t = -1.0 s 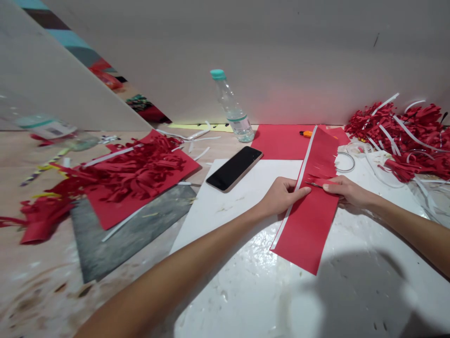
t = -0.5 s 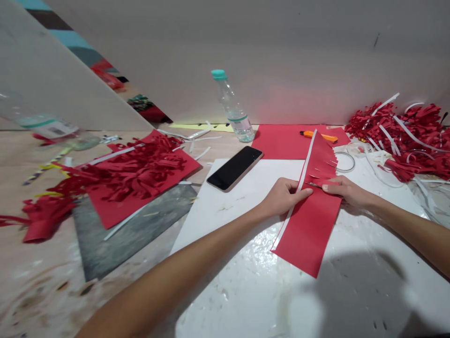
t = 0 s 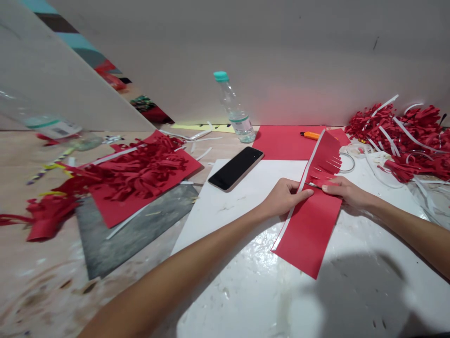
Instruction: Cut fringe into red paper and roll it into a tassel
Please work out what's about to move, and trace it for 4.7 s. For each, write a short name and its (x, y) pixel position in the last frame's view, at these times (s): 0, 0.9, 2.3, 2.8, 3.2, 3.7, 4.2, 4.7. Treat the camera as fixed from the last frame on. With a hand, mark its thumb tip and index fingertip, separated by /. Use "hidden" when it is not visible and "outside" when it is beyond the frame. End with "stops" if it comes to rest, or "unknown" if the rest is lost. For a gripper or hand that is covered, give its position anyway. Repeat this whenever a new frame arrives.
red paper strip with white taped edge: (314, 201) (300, 179) (297, 169) (299, 174) stops
small scissors: (320, 186) (323, 176) (325, 174) (321, 175) (323, 176) stops
left hand: (315, 192)/(309, 202) (296, 169)/(297, 179) (294, 170)/(292, 180) (296, 172)/(291, 183) (298, 173)/(295, 182) (296, 176)/(293, 184) stops
right hand: (321, 189)/(327, 198) (317, 181)/(321, 189) (328, 171)/(317, 176) (320, 173)/(329, 183) (324, 174)/(328, 183) (324, 176)/(332, 188) (325, 175)/(328, 189) (325, 176)/(328, 189)

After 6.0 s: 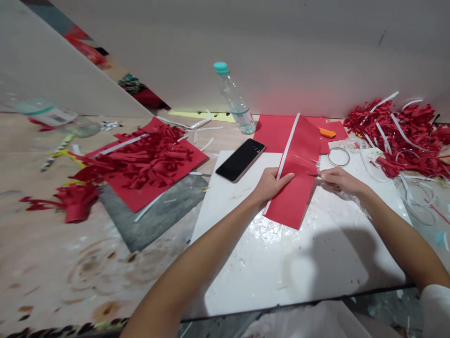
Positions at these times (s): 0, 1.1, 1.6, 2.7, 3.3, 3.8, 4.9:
red paper strip with white taped edge: (297, 173) (301, 176) (302, 179) (308, 185) (309, 184) (310, 184) (294, 168)
left hand: (296, 174)/(292, 180) (300, 177)/(296, 184) (303, 179)/(298, 186) (310, 185)/(305, 191) (310, 186)/(305, 192) (310, 186)/(307, 191) (293, 172)/(291, 178)
right hand: (320, 176)/(326, 185) (318, 178)/(332, 184) (317, 178)/(331, 185) (314, 178)/(307, 179) (314, 179)/(318, 188) (314, 179)/(316, 189) (326, 175)/(318, 179)

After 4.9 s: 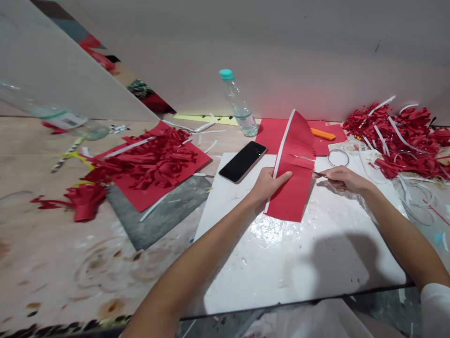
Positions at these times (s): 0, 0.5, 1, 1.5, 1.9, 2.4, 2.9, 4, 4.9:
red paper strip with white taped edge: (294, 169) (297, 175) (298, 174) (297, 173) (301, 175) (302, 176) (304, 179) (309, 182) (310, 183)
left hand: (294, 173)/(291, 179) (297, 176)/(294, 182) (297, 175)/(293, 183) (297, 175)/(293, 183) (299, 178)/(294, 186) (302, 180)/(298, 187) (305, 182)/(303, 187) (310, 185)/(306, 191) (313, 187)/(306, 195)
right hand: (326, 176)/(318, 179) (321, 178)/(332, 184) (320, 179)/(331, 185) (321, 178)/(330, 185) (319, 178)/(331, 186) (317, 179)/(332, 186) (317, 180)/(332, 187) (314, 181)/(314, 184) (313, 181)/(316, 189)

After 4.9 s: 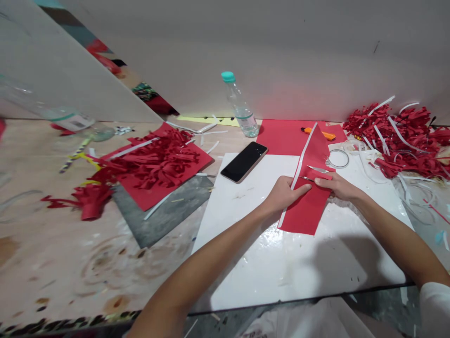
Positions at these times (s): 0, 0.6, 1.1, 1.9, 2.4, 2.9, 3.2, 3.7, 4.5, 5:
red paper strip with white taped edge: (310, 182) (312, 182) (298, 171) (299, 173) (299, 174) (299, 173) (300, 174) (302, 173) (305, 176) (306, 177)
left hand: (313, 187)/(306, 194) (314, 188)/(309, 193) (300, 176)/(296, 181) (301, 177)/(297, 182) (301, 177)/(297, 181) (301, 177)/(297, 182) (302, 178)/(299, 183) (303, 181)/(297, 186) (307, 184)/(298, 190) (309, 184)/(298, 193)
right hand: (313, 180)/(316, 188) (314, 179)/(319, 187) (326, 173)/(325, 180) (323, 177)/(326, 184) (322, 178)/(326, 185) (321, 177)/(330, 184) (320, 178)/(334, 184) (319, 178)/(333, 184) stops

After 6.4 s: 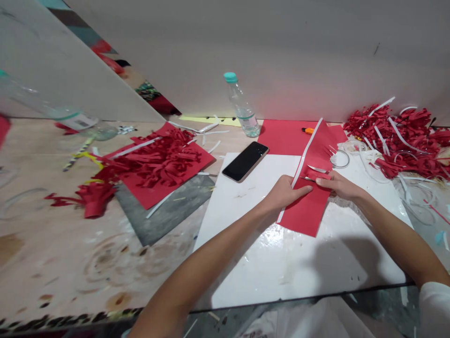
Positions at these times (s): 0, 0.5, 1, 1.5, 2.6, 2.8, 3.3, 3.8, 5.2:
red paper strip with white taped edge: (313, 180) (313, 182) (310, 176) (300, 169) (302, 169) (302, 169) (302, 172) (305, 171) (311, 178)
left hand: (315, 188)/(306, 195) (315, 188)/(310, 194) (311, 186)/(306, 189) (300, 173)/(295, 179) (301, 175)/(296, 181) (301, 175)/(297, 180) (302, 175)/(297, 179) (306, 178)/(299, 184) (314, 184)/(308, 189)
right hand: (314, 181)/(323, 190) (314, 181)/(316, 189) (319, 176)/(328, 183) (326, 174)/(323, 180) (323, 176)/(333, 182) (323, 175)/(334, 181) (323, 176)/(330, 183) (321, 177)/(336, 182) (317, 179)/(316, 182)

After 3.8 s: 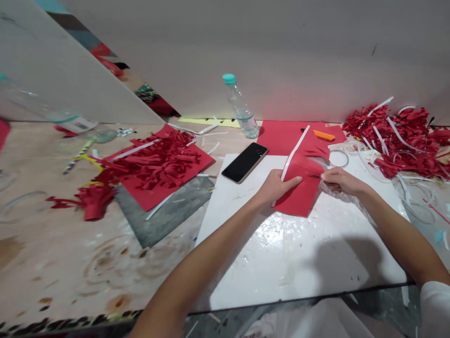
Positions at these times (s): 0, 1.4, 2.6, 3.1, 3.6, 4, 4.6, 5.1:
red paper strip with white taped edge: (304, 172) (310, 178) (314, 178) (315, 179) (313, 173) (300, 165) stops
left hand: (305, 178)/(298, 184) (313, 185)/(307, 189) (313, 186)/(307, 193) (314, 187)/(309, 193) (309, 184)/(303, 189) (299, 172)/(294, 178) (302, 175)/(297, 180) (302, 175)/(297, 180)
right hand: (320, 177)/(335, 182) (316, 179)/(315, 182) (316, 177)/(312, 178) (316, 178)/(310, 179) (320, 174)/(328, 179) (327, 173)/(322, 179) (324, 175)/(334, 181) (323, 174)/(336, 180)

